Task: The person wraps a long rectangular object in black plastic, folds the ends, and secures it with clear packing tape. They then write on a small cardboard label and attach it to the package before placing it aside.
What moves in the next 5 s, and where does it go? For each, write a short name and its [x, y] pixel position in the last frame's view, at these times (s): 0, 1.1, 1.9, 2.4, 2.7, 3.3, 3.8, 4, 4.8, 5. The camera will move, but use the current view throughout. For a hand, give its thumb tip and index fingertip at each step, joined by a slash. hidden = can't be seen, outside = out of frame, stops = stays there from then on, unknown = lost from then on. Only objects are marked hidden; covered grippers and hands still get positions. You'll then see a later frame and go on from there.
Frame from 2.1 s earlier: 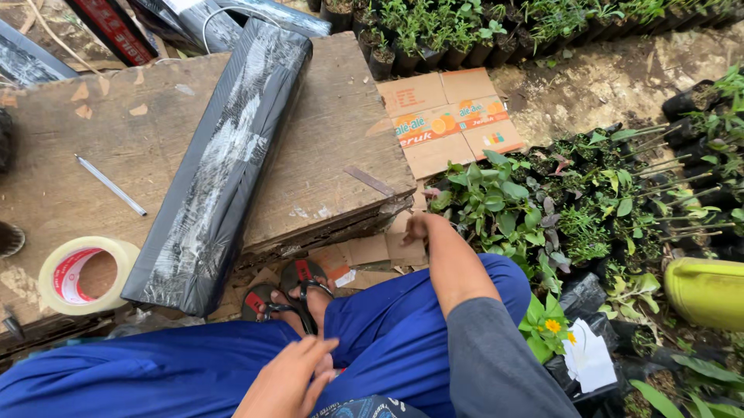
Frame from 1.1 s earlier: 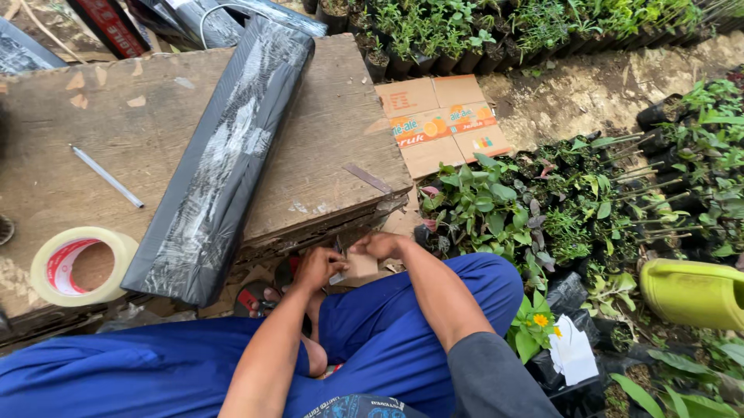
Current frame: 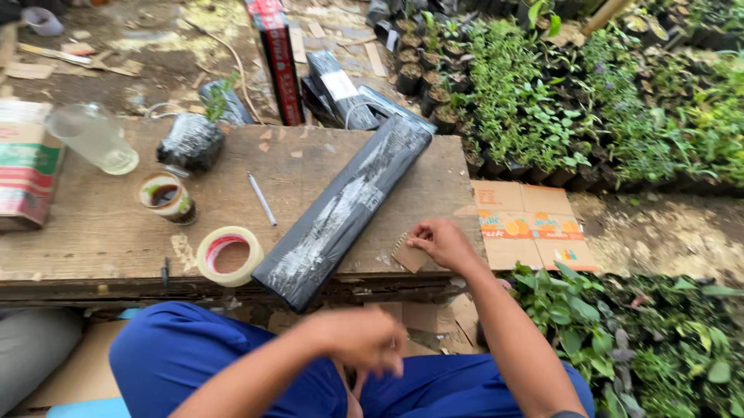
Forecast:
small cardboard label: [410, 253] [418, 243] stops
gray ballpoint pen: [263, 200] [435, 267] [443, 235] [443, 238] [442, 238] [442, 235] [448, 232] stops
left hand: [387, 368]/[382, 361] [432, 275]/[420, 260] [417, 288]/[420, 258] stops
right hand: [411, 241]/[415, 236] [438, 243]/[439, 236] [421, 238]/[426, 245] [420, 239]/[424, 249] [420, 240]/[425, 249] [421, 238]/[425, 249] [425, 235]/[429, 244] stops

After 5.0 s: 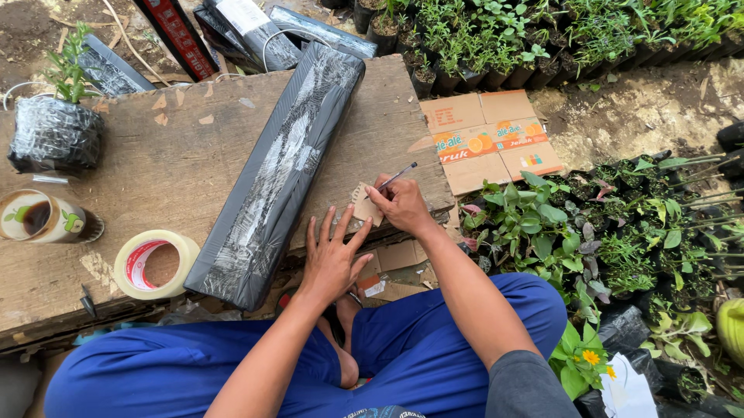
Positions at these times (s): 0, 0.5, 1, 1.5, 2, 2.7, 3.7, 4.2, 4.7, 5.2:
right hand: [367, 189]/[375, 199] [369, 188]/[376, 199] [372, 184]/[379, 195] [371, 184]/[379, 195] [372, 182]/[378, 193] [362, 204]/[370, 211] [364, 197]/[373, 206] [365, 196]/[374, 205] stops

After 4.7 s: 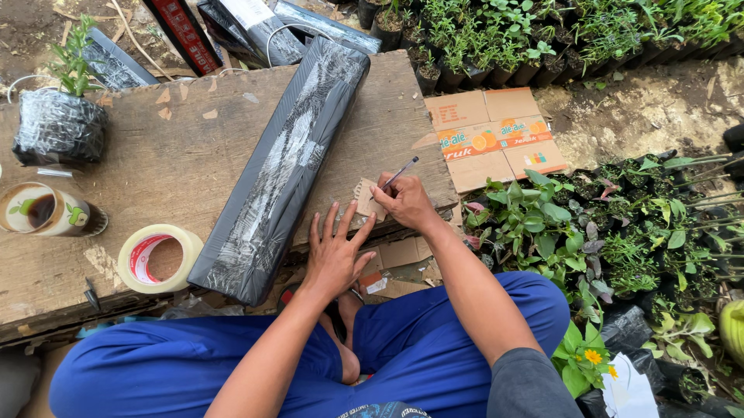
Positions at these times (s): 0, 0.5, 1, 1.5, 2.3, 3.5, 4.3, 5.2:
small cardboard label: [370, 199] [371, 198] [371, 197] [373, 196] [374, 197] [280, 145] [282, 165] [282, 165]
gray ballpoint pen: [398, 175] [399, 174] [401, 171] [406, 165] [408, 165] [416, 152] [397, 149] [415, 151]
roll of clear packing tape: [160, 258] [160, 258] [160, 258] [160, 258] [160, 258] [160, 258] [138, 258] [393, 258]
left hand: [373, 253]/[374, 215] [373, 253]/[375, 215] [373, 253]/[375, 215] [375, 251]/[377, 214] [375, 250]/[377, 213] [296, 188]/[266, 172] [104, 287]/[91, 261] [379, 269]/[360, 232]
right hand: [373, 188]/[380, 197] [374, 185]/[383, 196] [376, 180]/[384, 190] [380, 178]/[388, 185] [381, 174]/[388, 185] [408, 177]/[421, 188] [395, 182]/[400, 170] [393, 295]/[397, 266]

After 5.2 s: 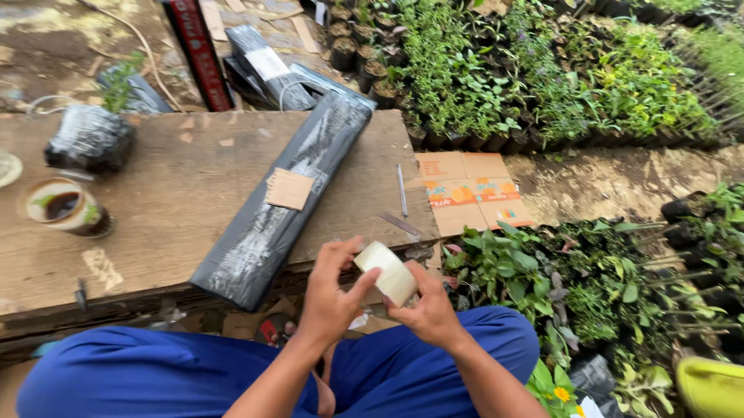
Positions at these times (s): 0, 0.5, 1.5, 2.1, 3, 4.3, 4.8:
roll of clear packing tape: [386, 274] [399, 305] [397, 308] [396, 307] [396, 312] [330, 377] [324, 358]
thin rusty cutter blade: [400, 224] [400, 224] [400, 224] [396, 223] [426, 237] hidden [373, 207]
left hand: [375, 274]/[360, 241] [406, 261]/[395, 261] [414, 256]/[400, 218] [408, 311]/[401, 274] [405, 322]/[400, 278] [339, 385]/[332, 358] [341, 368]/[329, 353]
right hand: [386, 304]/[389, 279] [407, 286]/[400, 297] [412, 282]/[394, 283] [393, 218]/[394, 207] [403, 247]/[423, 248] [291, 184]/[307, 173] [374, 209]/[377, 207]

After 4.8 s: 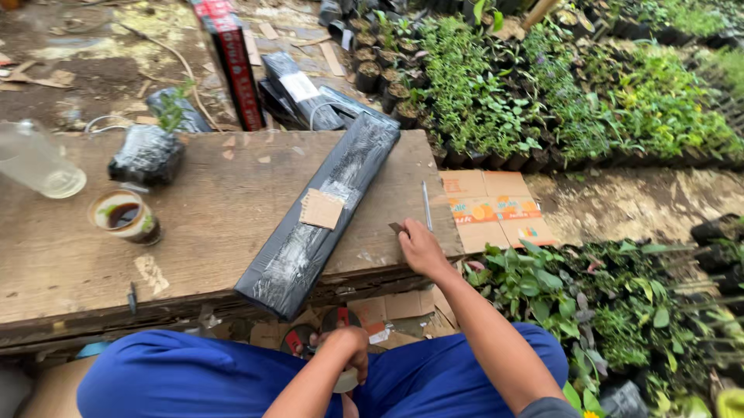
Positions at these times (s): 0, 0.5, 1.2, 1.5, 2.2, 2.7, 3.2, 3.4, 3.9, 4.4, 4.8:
long black plastic-wrapped package: [320, 215] [320, 215] [320, 215] [320, 215] [354, 214] [604, 237] outside outside outside [462, 412] outside
small cardboard label: [321, 209] [321, 209] [321, 209] [321, 209] [468, 227] [614, 245] outside outside outside outside hidden
roll of clear packing tape: [342, 377] [381, 353] [366, 362] [359, 365] [339, 367] [327, 368] [336, 327] [331, 333] [317, 348] [302, 366] [316, 338]
thin rusty cutter blade: [396, 228] [401, 230] [408, 234] stops
left hand: [361, 387]/[348, 372] [390, 371]/[403, 318] [380, 376]/[389, 332] [373, 381]/[381, 340] [371, 382]/[378, 353] [340, 378]/[347, 343] [351, 354]/[353, 324] [348, 356]/[350, 324] [336, 357]/[336, 326] [334, 360]/[334, 326] [338, 351]/[340, 295]
right hand: [398, 230]/[402, 227] [369, 250]/[374, 212] [329, 241]/[323, 198] [362, 201]/[366, 204] [314, 258]/[325, 262] [599, 335]/[567, 302] outside outside outside outside outside/[474, 412]

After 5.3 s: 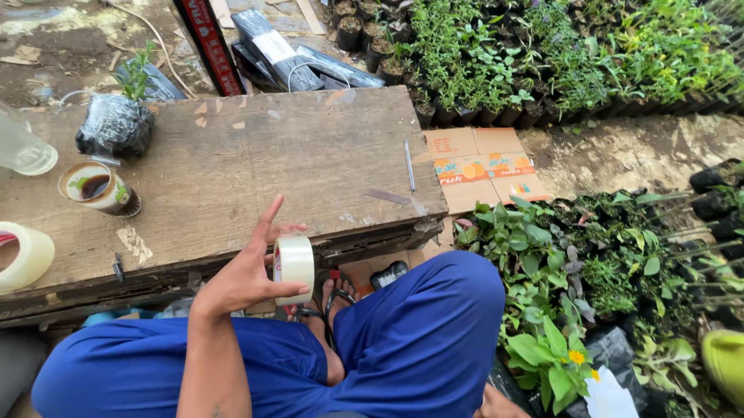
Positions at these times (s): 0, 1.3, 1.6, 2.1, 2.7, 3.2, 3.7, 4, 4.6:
roll of clear packing tape: [293, 269] [423, 266] [434, 257] [434, 258] [431, 259] stops
thin rusty cutter blade: [387, 196] [387, 196] [387, 196] [389, 197] [457, 223] [465, 198] [451, 222] [475, 217] [462, 205]
left hand: [303, 291]/[281, 196] [433, 277]/[441, 245] [443, 249]/[445, 238] [446, 255]/[442, 235] [445, 258]/[444, 239] [443, 266]/[442, 234] [441, 258]/[446, 241] [439, 269]/[438, 240] [443, 260]/[444, 234]
right hand: [456, 388]/[462, 357] [442, 225]/[442, 225] [437, 214]/[447, 218] [396, 201]/[404, 187] [463, 230]/[462, 226] [444, 210]/[464, 205] [463, 232]/[461, 227] [470, 215]/[475, 219] [444, 216]/[456, 207]

